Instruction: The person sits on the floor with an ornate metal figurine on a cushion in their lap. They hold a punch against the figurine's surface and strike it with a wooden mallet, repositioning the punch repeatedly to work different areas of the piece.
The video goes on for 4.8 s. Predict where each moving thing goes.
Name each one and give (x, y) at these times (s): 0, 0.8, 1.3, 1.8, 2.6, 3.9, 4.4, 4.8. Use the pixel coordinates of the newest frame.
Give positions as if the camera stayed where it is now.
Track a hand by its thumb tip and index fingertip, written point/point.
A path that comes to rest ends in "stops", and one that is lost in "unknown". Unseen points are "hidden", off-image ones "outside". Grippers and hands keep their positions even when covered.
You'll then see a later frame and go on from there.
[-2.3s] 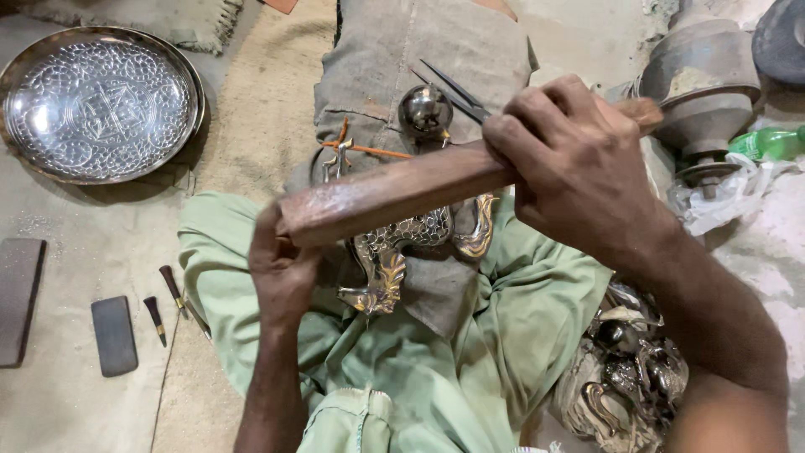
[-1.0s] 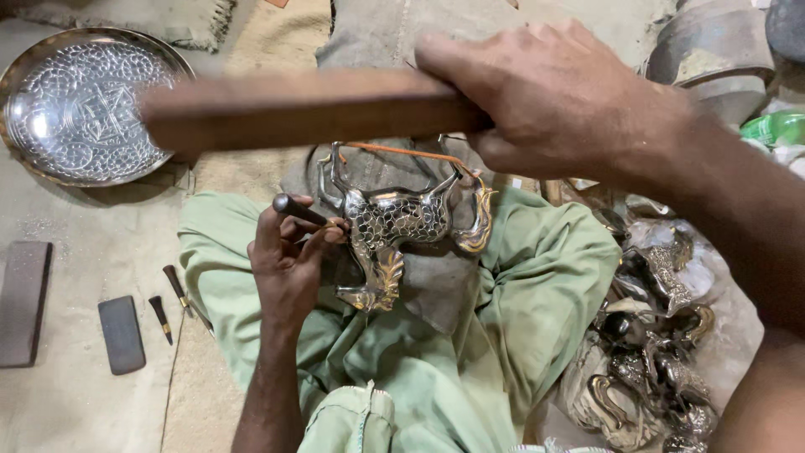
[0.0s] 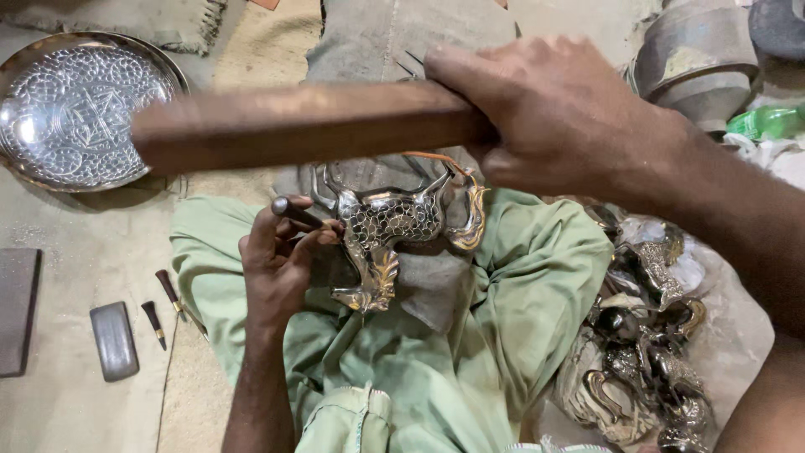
wooden mallet stick: (365, 120) (427, 129) (418, 84) (458, 98) (470, 109) (420, 132) (398, 107) (428, 135)
dark metal punch with brass collar: (309, 219) (312, 217) (295, 205) (333, 196) (327, 202) (333, 215) stops
left hand: (320, 229)/(306, 197) (321, 224)/(307, 194) (318, 222)/(294, 183) (334, 216)/(338, 188) (337, 220)/(329, 184) (335, 225)/(334, 196) (327, 228)/(325, 194) (323, 231)/(330, 194)
right hand: (469, 130)/(442, 94) (491, 128)/(471, 91) (513, 123)/(491, 65) (529, 94)/(511, 54) (541, 119)/(519, 70) (492, 111)/(462, 80) (501, 123)/(476, 65) (510, 123)/(473, 83)

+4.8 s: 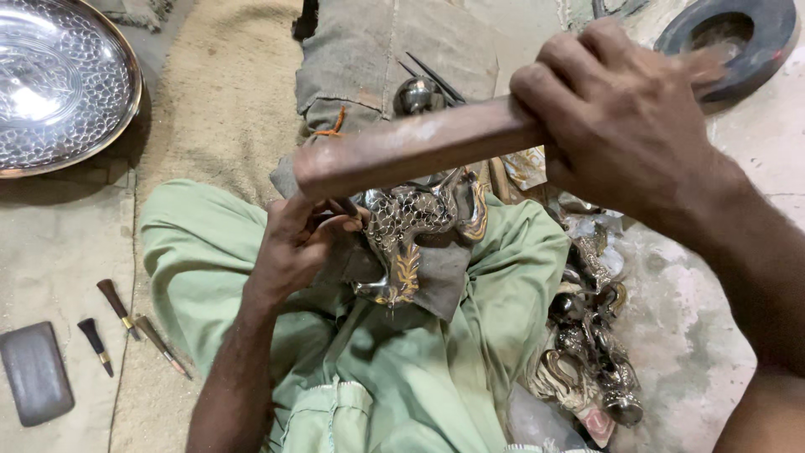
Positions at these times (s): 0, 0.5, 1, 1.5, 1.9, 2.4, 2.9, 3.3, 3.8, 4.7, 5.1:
wooden mallet stick: (472, 133) (458, 116) (472, 165) (457, 154) (475, 126) (494, 70) (476, 110) (468, 121) (484, 120) (478, 118) (489, 129)
dark metal punch with brass collar: (348, 209) (347, 203) (324, 176) (335, 180) (364, 182) (362, 190) (351, 195) (350, 190) (350, 193) stops
left hand: (333, 224)/(351, 186) (338, 218)/(348, 186) (346, 204)/(331, 155) (343, 202)/(332, 150) (359, 203)/(370, 153) (350, 209)/(365, 174) (350, 216)/(354, 182) (351, 211)/(356, 178) (347, 212)/(357, 184) (346, 213)/(361, 180) (346, 214)/(358, 186)
right hand: (541, 127)/(523, 92) (536, 148)/(532, 99) (513, 188)/(518, 134) (504, 179)/(505, 132) (519, 168)/(529, 128) (534, 117)/(536, 87) (524, 120)/(518, 93) (559, 121)/(538, 102) (560, 118)/(543, 100) (562, 119)/(545, 103) (568, 132)/(548, 113)

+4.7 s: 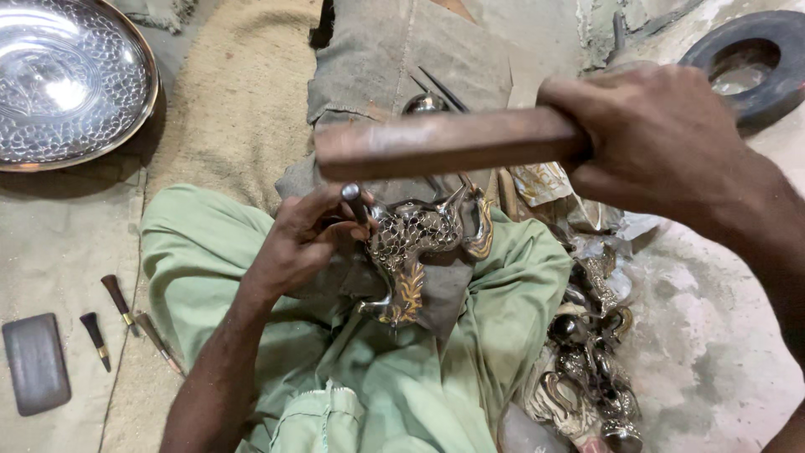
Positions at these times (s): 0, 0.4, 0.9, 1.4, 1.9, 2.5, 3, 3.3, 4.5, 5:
wooden mallet stick: (491, 140) (501, 151) (519, 133) (561, 64) (504, 112) (529, 129) (528, 114) (491, 177) (492, 201) (503, 241)
dark metal punch with brass collar: (360, 211) (358, 210) (371, 191) (370, 192) (369, 199) (370, 203) (370, 202) (374, 201) (377, 187) (424, 202)
left hand: (352, 225)/(369, 195) (352, 226)/(366, 200) (361, 214)/(375, 177) (359, 216)/(368, 167) (353, 217)/(374, 173) (348, 218)/(377, 180) (350, 221)/(377, 183) (367, 220)/(385, 181) (371, 220)/(388, 165) (394, 222)/(437, 180)
right hand: (576, 147)/(559, 129) (581, 161)/(562, 139) (563, 163)/(561, 109) (549, 136)/(578, 97) (562, 150)/(569, 109) (551, 169)/(565, 133) (544, 180)/(562, 135) (547, 198)/(550, 157) (488, 259)/(508, 213) (490, 292)/(512, 254)

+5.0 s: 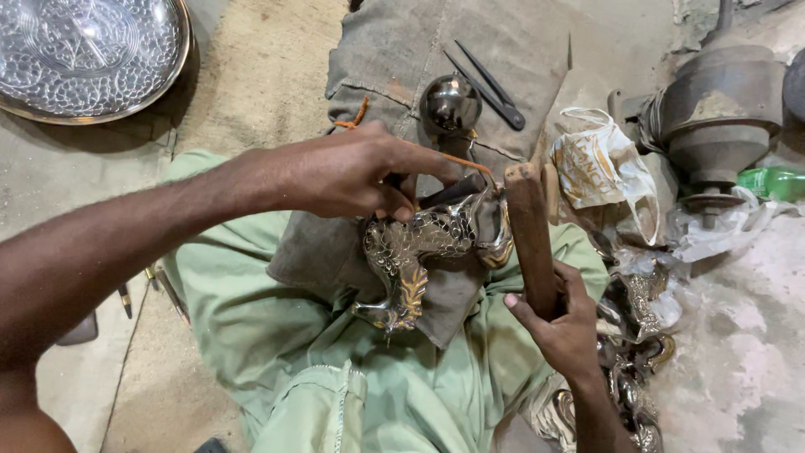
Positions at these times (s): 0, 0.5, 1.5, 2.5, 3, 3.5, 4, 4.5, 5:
wooden mallet stick: (535, 245) (564, 237) (566, 218) (537, 237) (546, 251) (572, 266) (543, 286) (608, 276) (548, 272)
dark metal punch with brass collar: (443, 198) (444, 199) (438, 197) (437, 203) (446, 196) (461, 215) stops
left hand: (406, 216)/(462, 174) (407, 217)/(471, 173) (407, 215)/(464, 171) (406, 217)/(460, 188) (414, 211)/(471, 177) (426, 230)/(487, 210) (418, 234)/(467, 224) (420, 227)/(473, 211) (417, 225)/(476, 217)
right hand: (510, 299)/(542, 261) (530, 281)/(565, 250) (552, 272)/(591, 226) (534, 288)/(568, 246) (523, 296)/(564, 254) (520, 296)/(546, 280) (505, 308)/(545, 281) (526, 304)/(550, 285) (526, 310)/(561, 281)

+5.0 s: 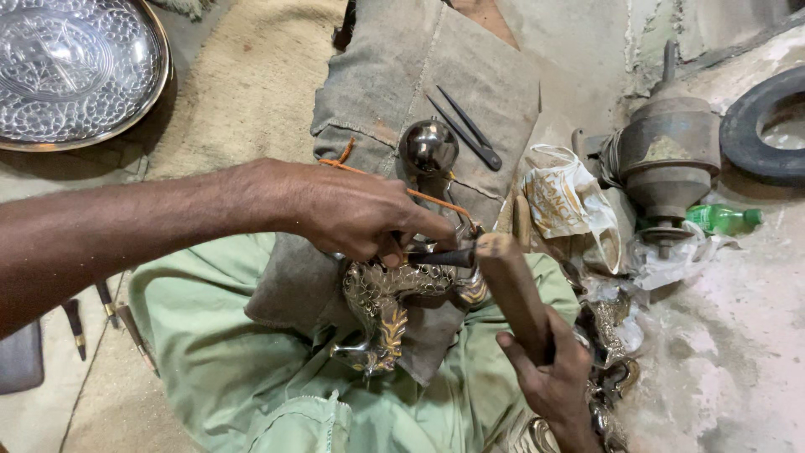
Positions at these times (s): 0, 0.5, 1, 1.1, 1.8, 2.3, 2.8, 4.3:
wooden mallet stick: (521, 302) (575, 313) (564, 318) (526, 311) (518, 268) (462, 171) (405, 88) (411, 90)
dark metal punch with brass collar: (434, 258) (435, 263) (435, 265) (436, 264) (337, 122) (325, 193) (338, 183) (356, 196)
left hand: (394, 262)/(452, 254) (398, 272)/(449, 259) (401, 270)/(448, 264) (399, 268)/(452, 260) (357, 173)/(346, 106) (353, 222)/(312, 159) (357, 222)/(328, 155) (374, 227)/(339, 157)
right hand: (500, 339)/(533, 310) (514, 339)/(528, 326) (496, 341)/(509, 339) (502, 346)/(533, 320) (488, 325)/(522, 290) (499, 226)/(506, 179) (470, 155)/(462, 98) (469, 161)/(482, 106)

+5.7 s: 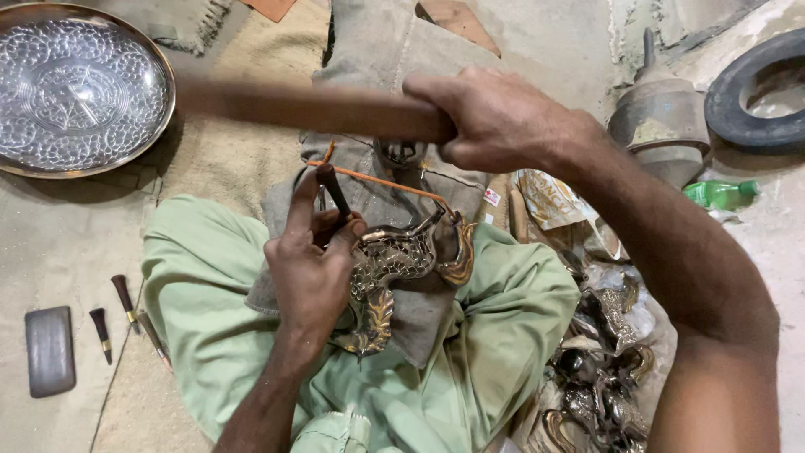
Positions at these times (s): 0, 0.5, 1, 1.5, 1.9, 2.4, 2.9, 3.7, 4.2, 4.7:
wooden mallet stick: (346, 111) (373, 138) (367, 137) (387, 127) (386, 174) (393, 178) (383, 138) (401, 173) (411, 165) (424, 145)
dark metal punch with brass collar: (337, 195) (339, 198) (338, 201) (359, 205) (363, 220) (357, 227) (357, 224) (363, 221) stops
left hand: (354, 220)/(320, 165) (361, 224)/(329, 177) (361, 226)/(326, 167) (369, 233)/(350, 172) (368, 244)/(357, 186) (365, 252)/(341, 195) (366, 251)/(340, 195) (369, 248)/(353, 194) (370, 246)/(357, 189) (369, 246)/(358, 189)
right hand: (451, 138)/(426, 117) (476, 138)/(445, 122) (470, 146)/(451, 123) (449, 183)/(452, 137) (470, 181)/(447, 168) (474, 187)/(454, 164) (453, 176)/(440, 156) (479, 182)/(445, 151) (481, 186)/(455, 162) (472, 190)/(468, 163)

